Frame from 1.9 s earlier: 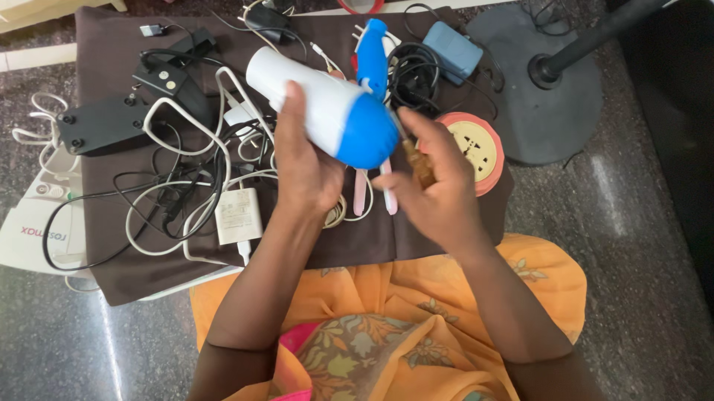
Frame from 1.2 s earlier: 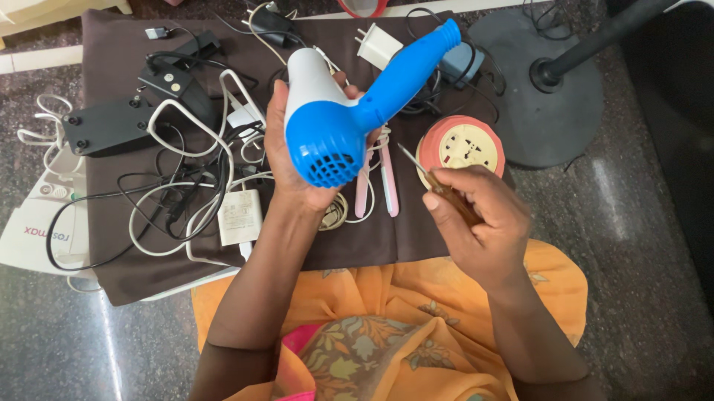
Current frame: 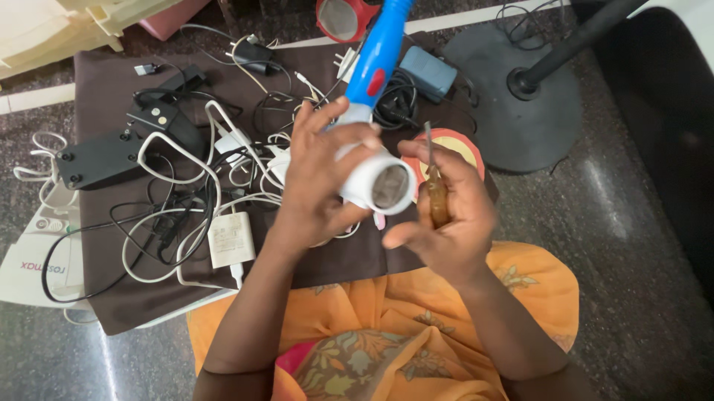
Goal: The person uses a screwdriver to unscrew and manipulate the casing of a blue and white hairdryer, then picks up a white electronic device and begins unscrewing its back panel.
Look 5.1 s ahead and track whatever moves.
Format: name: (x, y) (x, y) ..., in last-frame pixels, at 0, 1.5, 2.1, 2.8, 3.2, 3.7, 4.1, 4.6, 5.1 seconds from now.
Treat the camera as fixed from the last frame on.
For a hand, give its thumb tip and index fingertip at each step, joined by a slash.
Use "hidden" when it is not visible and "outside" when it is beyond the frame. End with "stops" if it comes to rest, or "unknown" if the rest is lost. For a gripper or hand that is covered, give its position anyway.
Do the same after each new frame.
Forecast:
blue and white hairdryer: (359, 145) (343, 210) (338, 210) (341, 202) (351, 209) (345, 203) (351, 208) (352, 207) (358, 210)
screwdriver with amber handle: (435, 184) (402, 203) (399, 199) (405, 183) (410, 189) (395, 179) (411, 191) (405, 189) (417, 170)
left hand: (382, 203)/(377, 149) (304, 140)/(356, 118) (297, 144)/(350, 119) (321, 147)/(352, 124) (350, 159)/(369, 143) (337, 149)/(356, 135) (342, 152)/(358, 130) (346, 153)/(364, 138) (342, 165)/(372, 144)
right hand: (393, 238)/(429, 149) (416, 217)/(405, 199) (419, 226)/(407, 199) (405, 199)/(394, 177) (406, 192)/(411, 189) (413, 189)/(409, 177) (404, 208)/(403, 184) (409, 184)/(399, 187) (442, 182)/(426, 162)

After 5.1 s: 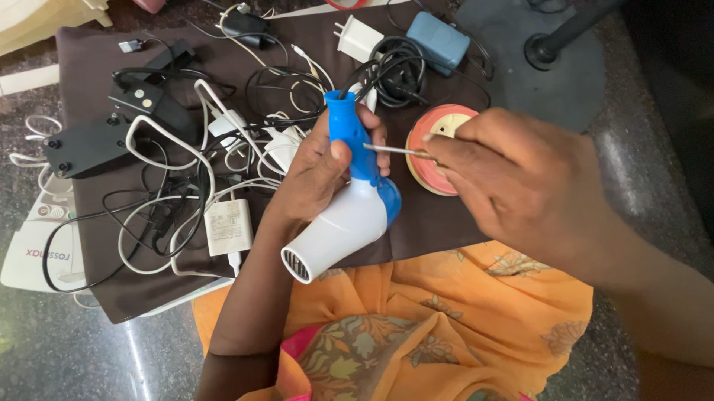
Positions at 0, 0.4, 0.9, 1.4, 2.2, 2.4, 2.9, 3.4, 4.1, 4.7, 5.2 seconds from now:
blue and white hairdryer: (357, 198) (358, 201) (356, 195) (357, 198) (356, 194) (355, 195) (356, 195) (360, 196) (353, 217) (357, 216) (359, 206)
screwdriver with amber handle: (422, 154) (413, 149) (415, 145) (416, 138) (423, 137) (414, 142) (421, 140) (423, 138) (451, 167) (411, 168) (415, 156)
left hand: (336, 149)/(372, 123) (346, 157)/(379, 128) (357, 145)/(373, 118) (365, 148)/(375, 120) (359, 141)/(369, 115) (361, 142)/(372, 115) (361, 142)/(374, 113) (368, 146)/(376, 116) (317, 145)/(365, 130) (335, 160)/(375, 129) (353, 151)/(378, 124)
right hand: (450, 166)/(431, 145) (448, 168)/(420, 148) (412, 167)/(415, 139) (419, 139)/(417, 125) (414, 142)/(420, 111) (433, 152)/(432, 138) (417, 151)/(427, 128) (435, 145)/(427, 131) (463, 190)/(469, 162) (431, 188)/(425, 166) (422, 168)/(434, 162)

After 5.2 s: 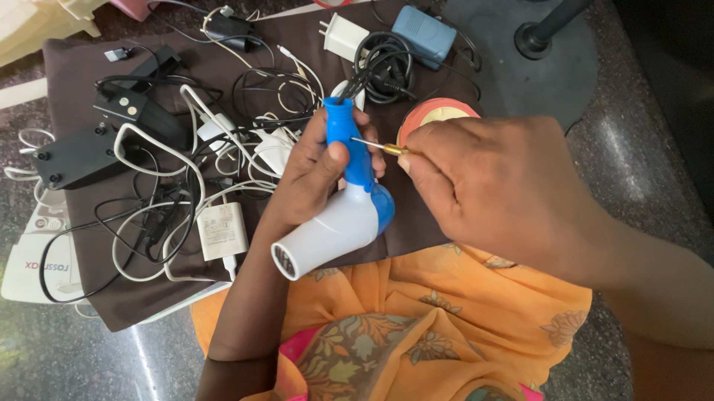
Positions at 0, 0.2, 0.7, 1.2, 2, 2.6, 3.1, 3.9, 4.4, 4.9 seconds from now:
blue and white hairdryer: (348, 204) (349, 201) (354, 202) (359, 201) (350, 205) (344, 166) (456, 124) (455, 115) (310, 7) (307, 41)
screwdriver with amber handle: (399, 151) (405, 140) (403, 153) (413, 144) (433, 138) (396, 220) (496, 172) (497, 165) (408, 26) (365, 44)
left hand: (339, 149)/(364, 122) (342, 148)/(364, 118) (344, 150)/(367, 118) (353, 149)/(371, 121) (344, 151)/(365, 116) (273, 181)/(260, 122) (368, 159)/(338, 112) (416, 132)/(377, 78) (294, 10)/(272, 5) (322, 79)/(263, 51)
right hand: (406, 163)/(419, 157) (415, 140)/(410, 129) (417, 172)/(418, 153) (427, 162)/(423, 140) (456, 132)/(446, 141) (394, 215)/(366, 190) (447, 180)/(493, 97) (471, 171)/(507, 105) (388, 42)/(382, 13) (346, 63)/(343, 23)

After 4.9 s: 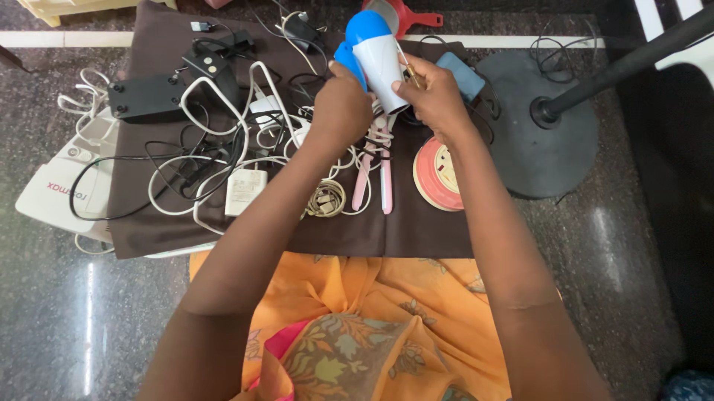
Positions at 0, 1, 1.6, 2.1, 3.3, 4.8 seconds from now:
blue and white hairdryer: (371, 61) (374, 46) stops
screwdriver with amber handle: (414, 77) (417, 66) (362, 141) (233, 186) (129, 273) (159, 217)
white Rossmax nebulizer: (69, 182) (69, 182) (69, 182) (126, 166) (148, 172) (96, 207)
left hand: (369, 97)/(327, 63) (361, 210)/(357, 193) (49, 250)/(45, 247) (97, 141)/(74, 145) (110, 147)/(113, 150) (58, 208)/(71, 212)
right hand: (396, 87)/(399, 58) (399, 71)/(409, 61) (339, 135)/(337, 124) (215, 193)/(215, 175) (109, 286)/(109, 268) (153, 217)/(157, 187)

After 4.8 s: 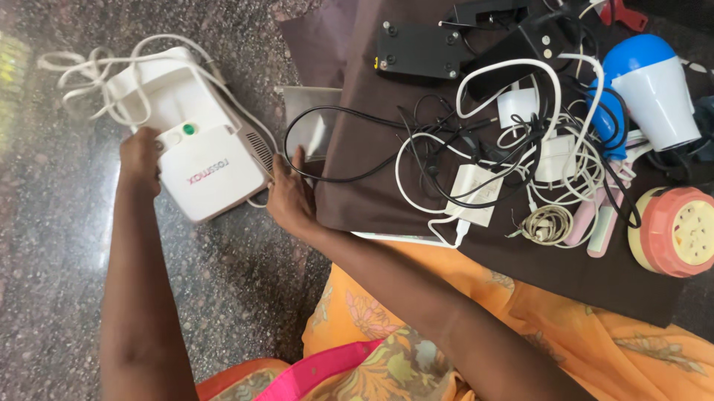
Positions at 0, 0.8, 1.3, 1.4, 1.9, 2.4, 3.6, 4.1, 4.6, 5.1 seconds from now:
screwdriver with amber handle: (273, 182) (274, 159) (244, 251) (235, 278) (427, 349) hidden (681, 293) outside hidden hidden
white Rossmax nebulizer: (195, 139) (179, 168) (168, 200) (167, 217) (218, 369) (601, 295) (597, 200) (678, 239) (595, 169) (590, 194)
left hand: (155, 128)/(164, 134) (137, 162)/(148, 168) (114, 192)/(136, 175) (118, 218)/(139, 191) (156, 277)/(172, 235) (491, 210)/(485, 205) (569, 164)/(555, 143) (644, 218)/(603, 182) (626, 157)/(626, 139) outside
right hand: (269, 180)/(279, 147) (284, 153)/(292, 134) (236, 234)/(230, 210) (248, 286)/(231, 262) (395, 362)/(403, 321) outside (685, 306)/(636, 243) outside outside outside/(636, 303)

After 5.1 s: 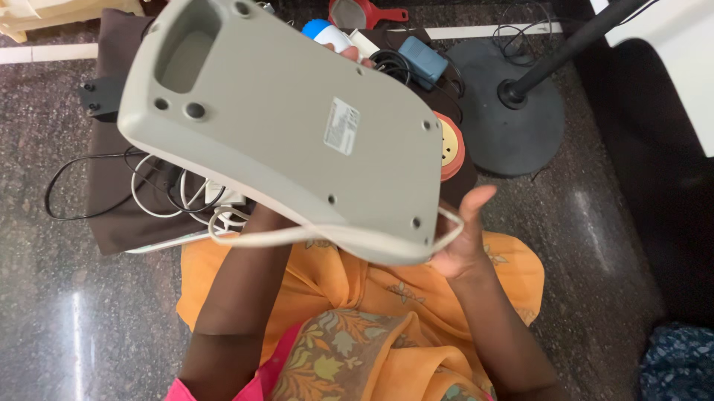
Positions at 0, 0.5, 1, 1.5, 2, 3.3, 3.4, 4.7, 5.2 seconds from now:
screwdriver with amber handle: hidden hidden hidden (430, 236) (447, 160) (425, 152) (422, 151) (431, 172) (414, 153)
white Rossmax nebulizer: (290, 128) (338, 120) (325, 111) (327, 111) (342, 109) (325, 130) (322, 130) (341, 106) (348, 102)
left hand: (335, 67)/(358, 59) (247, 190)/(288, 146) (287, 116)/(274, 87) (295, 97)/(284, 66) (307, 85)/(301, 65) (264, 126)/(260, 82) (264, 133)/(254, 81) (307, 130)/(277, 49) (319, 153)/(275, 50)
right hand: (482, 200)/(403, 197) (427, 203)/(409, 176) (402, 208)/(381, 196) (419, 248)/(415, 236) (435, 174)/(447, 142) (398, 183)/(413, 138) (394, 182)/(408, 139) (415, 189)/(431, 139) (407, 173)/(417, 126)

